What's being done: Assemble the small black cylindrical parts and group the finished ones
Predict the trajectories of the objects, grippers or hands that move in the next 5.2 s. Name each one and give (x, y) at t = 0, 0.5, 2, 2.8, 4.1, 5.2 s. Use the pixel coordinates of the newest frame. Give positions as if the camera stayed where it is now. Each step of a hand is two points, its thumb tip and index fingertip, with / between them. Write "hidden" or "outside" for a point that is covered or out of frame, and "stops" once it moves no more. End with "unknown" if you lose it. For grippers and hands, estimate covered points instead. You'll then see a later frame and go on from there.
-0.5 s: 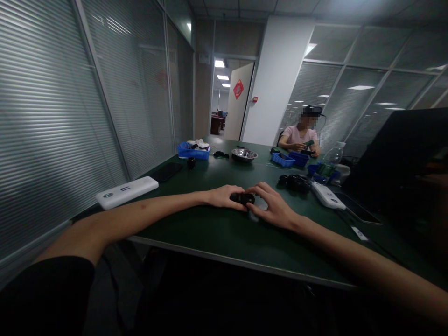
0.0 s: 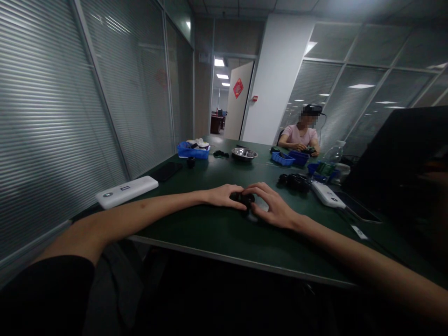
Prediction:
right hand: (251, 206)/(244, 196) (250, 205)/(246, 195) (250, 206)/(246, 195) (252, 205)/(244, 198) (257, 198)/(247, 195) (262, 200)/(249, 202)

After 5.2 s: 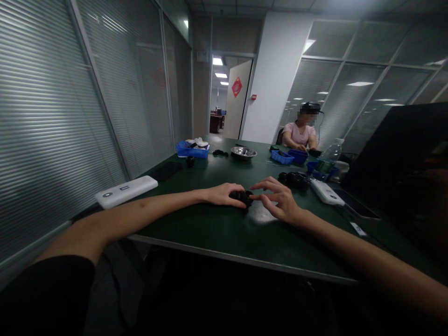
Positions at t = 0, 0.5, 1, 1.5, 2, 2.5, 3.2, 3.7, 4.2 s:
right hand: (261, 198)/(249, 200) (257, 196)/(249, 197) (251, 205)/(239, 192) (261, 198)/(249, 198) (253, 202)/(242, 191) (250, 200)/(246, 193) (246, 197)/(244, 191) (247, 202)/(238, 194) (249, 198)/(249, 186)

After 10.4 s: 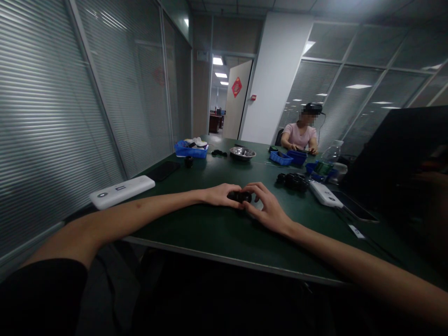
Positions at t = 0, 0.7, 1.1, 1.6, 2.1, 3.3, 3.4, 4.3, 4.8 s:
black cylindrical part: (240, 197) (240, 197) (241, 197) (243, 197) (243, 198) (243, 197) (249, 193) (282, 181) (282, 181)
left hand: (243, 209)/(246, 199) (243, 208)/(246, 199) (243, 208)/(246, 199) (243, 209)/(244, 201) (243, 209)/(244, 201) (244, 203)/(245, 200) (243, 199)/(245, 196) (202, 160)/(199, 149) (194, 163)/(191, 158)
right hand: (246, 203)/(242, 194) (246, 204)/(241, 194) (248, 201)/(243, 192) (253, 201)/(247, 192) (252, 202)/(246, 192) (248, 207)/(239, 189) (252, 200)/(244, 186) (286, 184)/(284, 175) (265, 189)/(260, 177)

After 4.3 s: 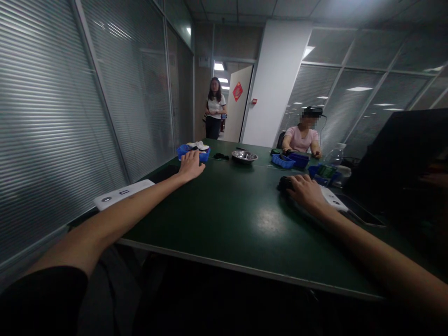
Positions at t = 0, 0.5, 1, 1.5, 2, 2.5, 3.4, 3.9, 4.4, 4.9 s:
black cylindrical part: (191, 165) (191, 165) (239, 189) (246, 201) stops
left hand: (204, 163)/(201, 152) (196, 167)/(193, 162) (238, 197)/(242, 184) (248, 216)/(257, 193) (248, 215)/(258, 195) (248, 215)/(258, 198) (248, 215)/(258, 199) (248, 215)/(257, 200) (248, 215)/(257, 199) (248, 215)/(253, 204)
right hand: (288, 188)/(287, 178) (268, 193)/(262, 181) (253, 203)/(250, 190) (251, 208)/(245, 198) (252, 209)/(246, 198) (251, 208)/(248, 197) (254, 208)/(249, 194) (254, 209)/(249, 191) (251, 209)/(249, 189) (251, 208)/(251, 199)

